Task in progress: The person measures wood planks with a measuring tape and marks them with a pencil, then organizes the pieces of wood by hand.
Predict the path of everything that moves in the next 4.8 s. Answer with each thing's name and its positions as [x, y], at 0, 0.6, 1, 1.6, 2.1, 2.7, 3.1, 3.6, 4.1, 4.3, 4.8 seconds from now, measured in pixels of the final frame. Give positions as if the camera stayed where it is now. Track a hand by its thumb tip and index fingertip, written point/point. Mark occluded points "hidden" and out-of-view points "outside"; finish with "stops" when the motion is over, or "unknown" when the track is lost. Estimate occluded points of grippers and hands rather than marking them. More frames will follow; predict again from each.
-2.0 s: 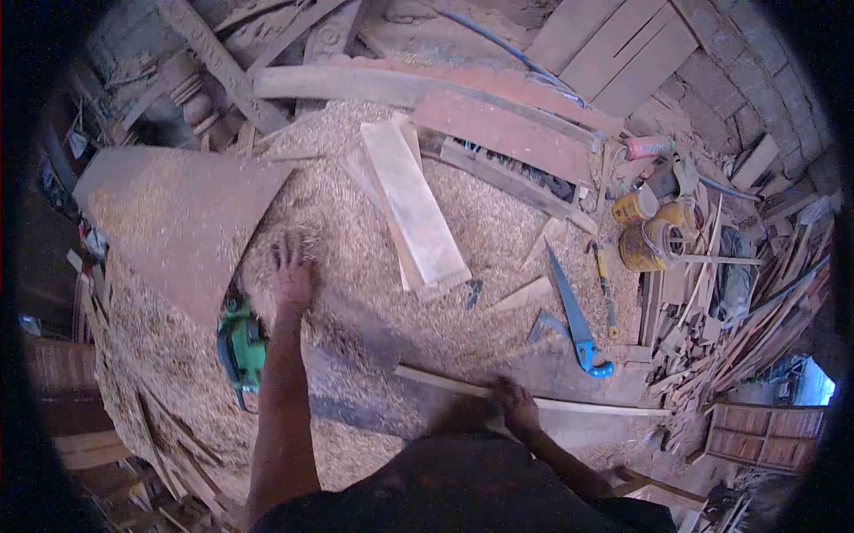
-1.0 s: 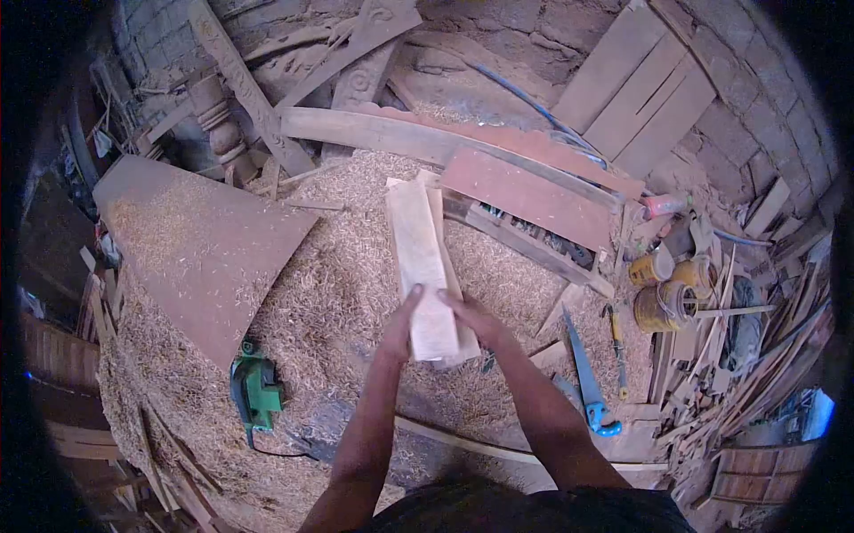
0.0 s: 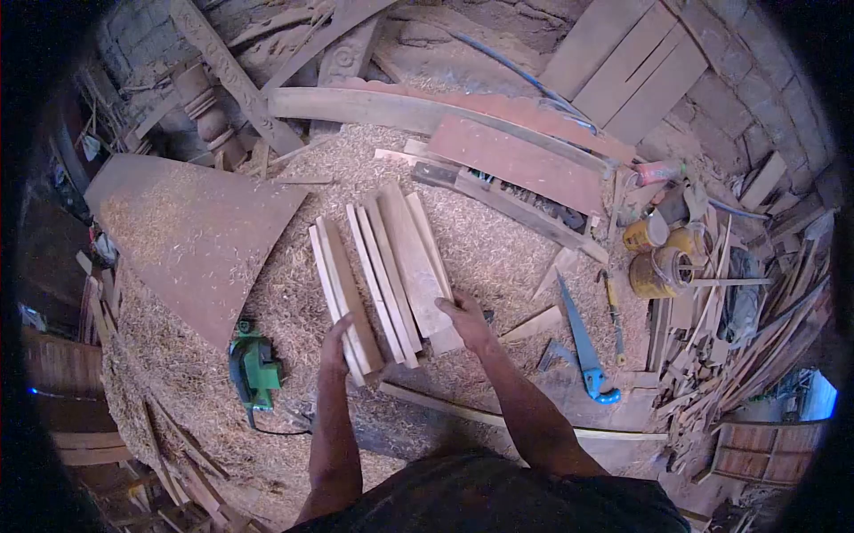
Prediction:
pale wooden plank: [335, 304] [339, 300] [333, 304] [342, 288] [330, 291] [372, 280] [383, 282] [401, 290] [348, 295] [336, 295] [407, 289]
brownish wooden plank: [434, 253] [464, 247] [464, 247] [464, 247] [466, 249] [460, 230] hidden hidden hidden hidden hidden
tan wooden plank: [416, 264] [452, 251] stops
left hand: [349, 317]/[357, 316] [355, 320]/[346, 313] [348, 321]/[344, 313] [368, 315]/[325, 300] [360, 315]/[307, 307] [407, 314]/[362, 307] [415, 320]/[367, 305] [416, 334]/[375, 307] [368, 337]/[325, 311] [363, 321]/[314, 308] [427, 315]/[386, 295]
right hand: [437, 303]/[436, 298] [403, 329]/[419, 299] [372, 351]/[380, 315] [414, 320]/[425, 302] [465, 310]/[474, 298] [459, 308]/[493, 270] [465, 311]/[504, 274] stops

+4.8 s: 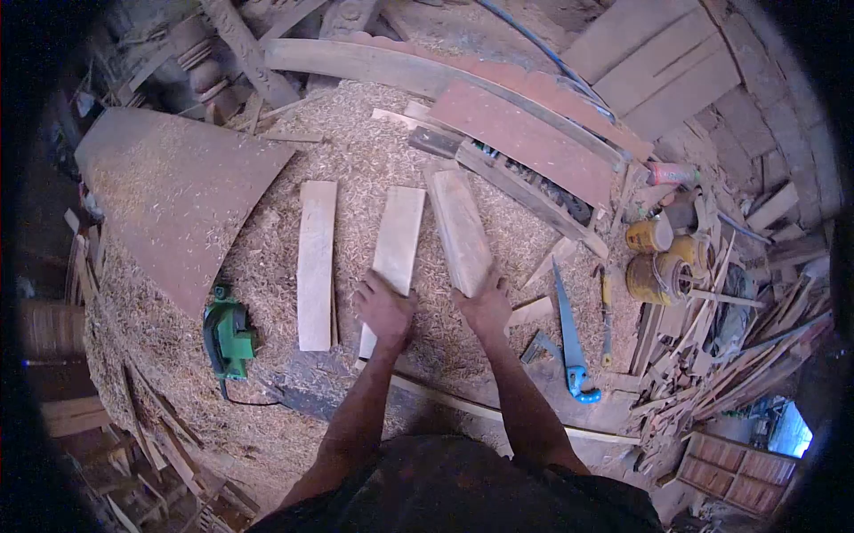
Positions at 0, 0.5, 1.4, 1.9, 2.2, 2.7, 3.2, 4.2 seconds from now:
pale wooden plank: [392, 264] [328, 261] [353, 293] [298, 261] [303, 276] stops
brownish wooden plank: hidden hidden hidden hidden hidden hidden [450, 255] [422, 222]
tan wooden plank: [448, 243] [448, 243] [448, 243] [448, 243] [458, 226] [455, 222] [434, 254] [392, 208]
whitish wooden plank with pencil mark: hidden hidden hidden hidden hidden hidden [399, 257] [402, 226]
darker grained wooden plank: hidden hidden [398, 247] [397, 268] [399, 253] [394, 251] [388, 261] [392, 226]
left hand: [412, 294]/[369, 270] [352, 291]/[304, 279] [370, 306]/[370, 297] [316, 283]/[278, 276] [408, 284]/[362, 264] [409, 279]/[374, 271] [403, 278]/[396, 266] [400, 212]/[400, 215]
right hand: [457, 294]/[504, 260] [462, 287]/[497, 260] [373, 342]/[388, 313] [385, 310]/[419, 283] [448, 276]/[486, 252] [448, 268]/[482, 246] [440, 295]/[445, 273] [409, 242]/[422, 231]

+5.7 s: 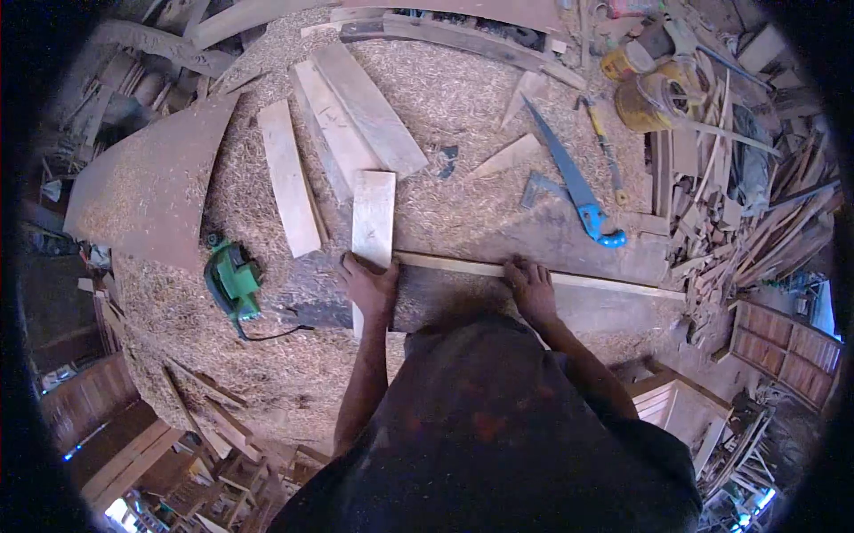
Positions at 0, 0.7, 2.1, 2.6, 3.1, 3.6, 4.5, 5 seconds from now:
pale wooden plank: [372, 247] [377, 265] [381, 270] stops
brownish wooden plank: [374, 109] [374, 109] [459, 266] [442, 282] [420, 280] stops
tan wooden plank: hidden hidden [365, 109] [365, 109] [365, 109] [357, 105] [481, 268] [456, 273]
long thin wooden strip: [540, 276] [551, 301] [591, 309] stops
left hand: [396, 263]/[350, 253] [402, 283]/[355, 272] [390, 283]/[367, 277] [374, 277]/[366, 275] stops
right hand: [513, 286]/[508, 263] [513, 291]/[510, 269] [458, 302]/[479, 278] [455, 316]/[459, 288] [435, 308]/[433, 286] [374, 163]/[386, 136] [464, 331]/[486, 304] [464, 316]/[471, 299]

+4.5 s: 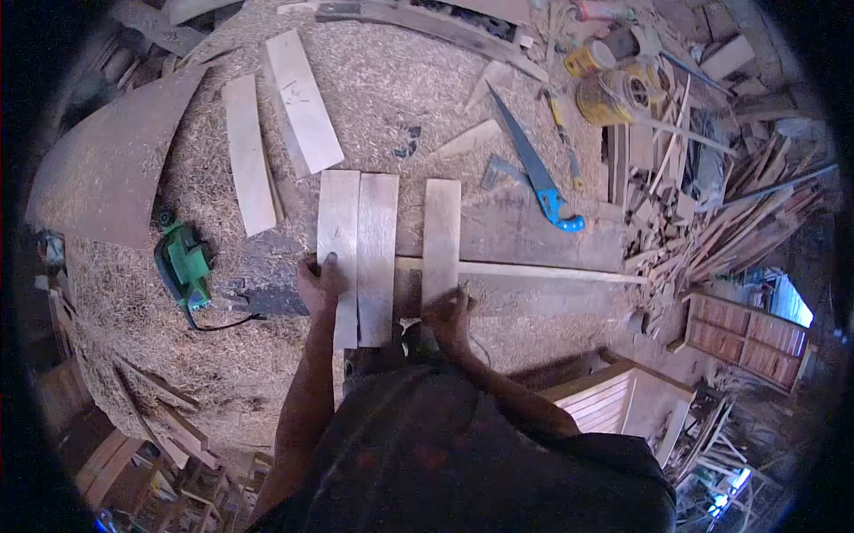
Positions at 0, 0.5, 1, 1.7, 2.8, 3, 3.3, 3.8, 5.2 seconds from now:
tan wooden plank: [440, 251] [415, 254] stops
whitish wooden plank with pencil mark: [304, 101] [304, 101] [302, 95] [470, 244] [444, 259] stops
darker grained wooden plank: [282, 120] [282, 120] [282, 120] [292, 103] [521, 258] [501, 268] [495, 268] [494, 278] [545, 300]
light wooden plank: [248, 155] [248, 155] [248, 155] [248, 155] [248, 155] [247, 133] [253, 136] [465, 204] [528, 276]
beige wooden plank: hidden hidden hidden hidden hidden hidden hidden [256, 164] [415, 231]
left hand: [333, 256]/[323, 263] [331, 256]/[323, 261] [297, 241]/[271, 238] [323, 147]/[272, 151] [328, 187]/[286, 182] [273, 186]/[224, 190] [276, 191]/[246, 192] [461, 286]/[434, 259] [442, 317]/[403, 298]
right hand: [424, 316]/[446, 287] [424, 298]/[431, 281] [307, 141]/[328, 98] [454, 305]/[493, 278] [522, 274]/[537, 252] [503, 292]/[513, 265] [493, 291]/[504, 258] [495, 262]/[508, 244] [510, 286]/[524, 262]

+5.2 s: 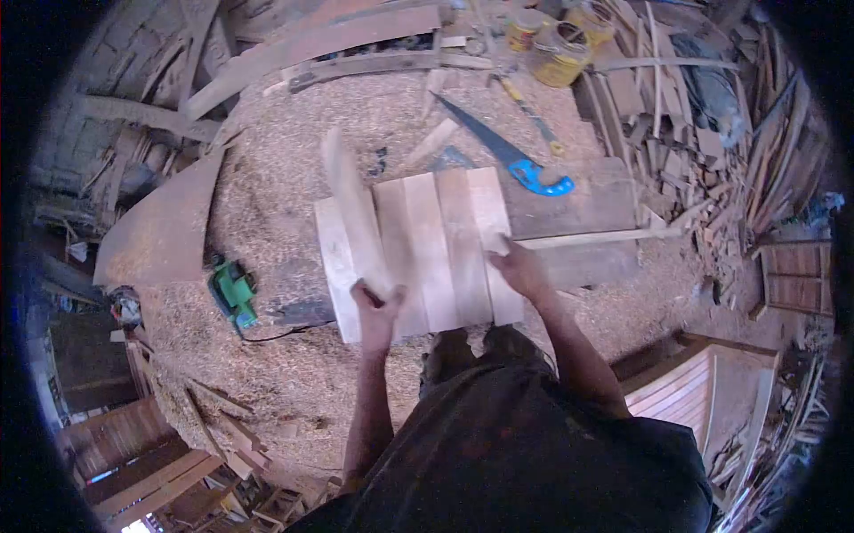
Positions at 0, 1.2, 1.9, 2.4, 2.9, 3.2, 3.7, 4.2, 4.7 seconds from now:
tan wooden plank: [398, 247] [401, 257] [397, 248] [408, 238] [435, 241] stops
light wooden plank: [495, 243] [511, 232] stops
beige wooden plank: [358, 220] [535, 235] [538, 233] [548, 240] [540, 231] [439, 251] [402, 262] [377, 262] [372, 257]
left hand: [403, 290]/[373, 280] [420, 322]/[402, 313] [419, 258]/[379, 262] [433, 260]/[396, 260] [398, 290]/[355, 291] [370, 280]/[324, 284] [363, 281]/[324, 280] [363, 281]/[322, 279] [368, 282]/[350, 275]
right hand: [488, 258]/[504, 235] [547, 243]/[546, 229] [551, 244]/[548, 235] [567, 250]/[565, 235] [566, 250]/[566, 232] [460, 272]/[459, 246] [412, 286]/[422, 262] [378, 291]/[387, 263] [391, 273]/[393, 262]

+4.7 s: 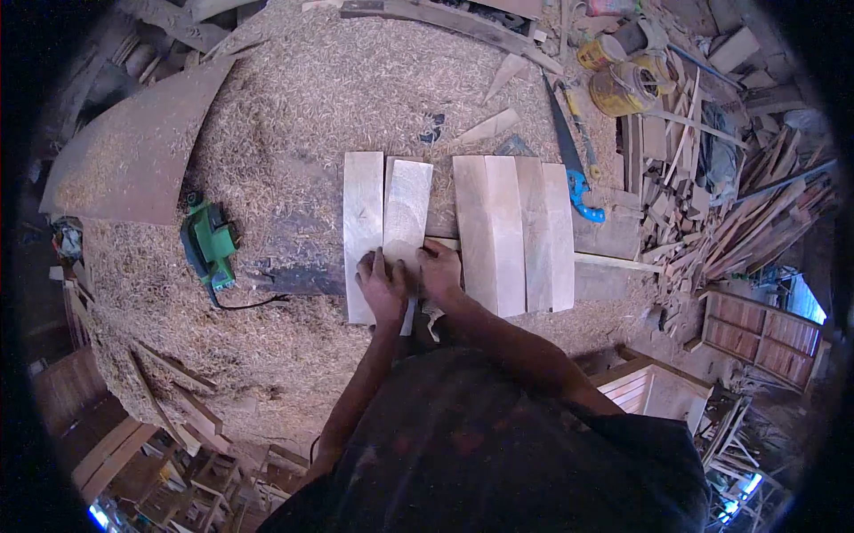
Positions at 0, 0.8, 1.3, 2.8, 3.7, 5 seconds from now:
left hand: [401, 263]/[378, 250] [390, 266]/[376, 253] [408, 282]/[372, 248] [369, 240]/[359, 238] [364, 241]/[354, 240] [355, 239]/[349, 242]
right hand: [420, 254]/[421, 242] [421, 246]/[421, 246] [424, 250]/[427, 239] [469, 248]/[481, 229] [536, 270]/[570, 262] [563, 272]/[567, 261]

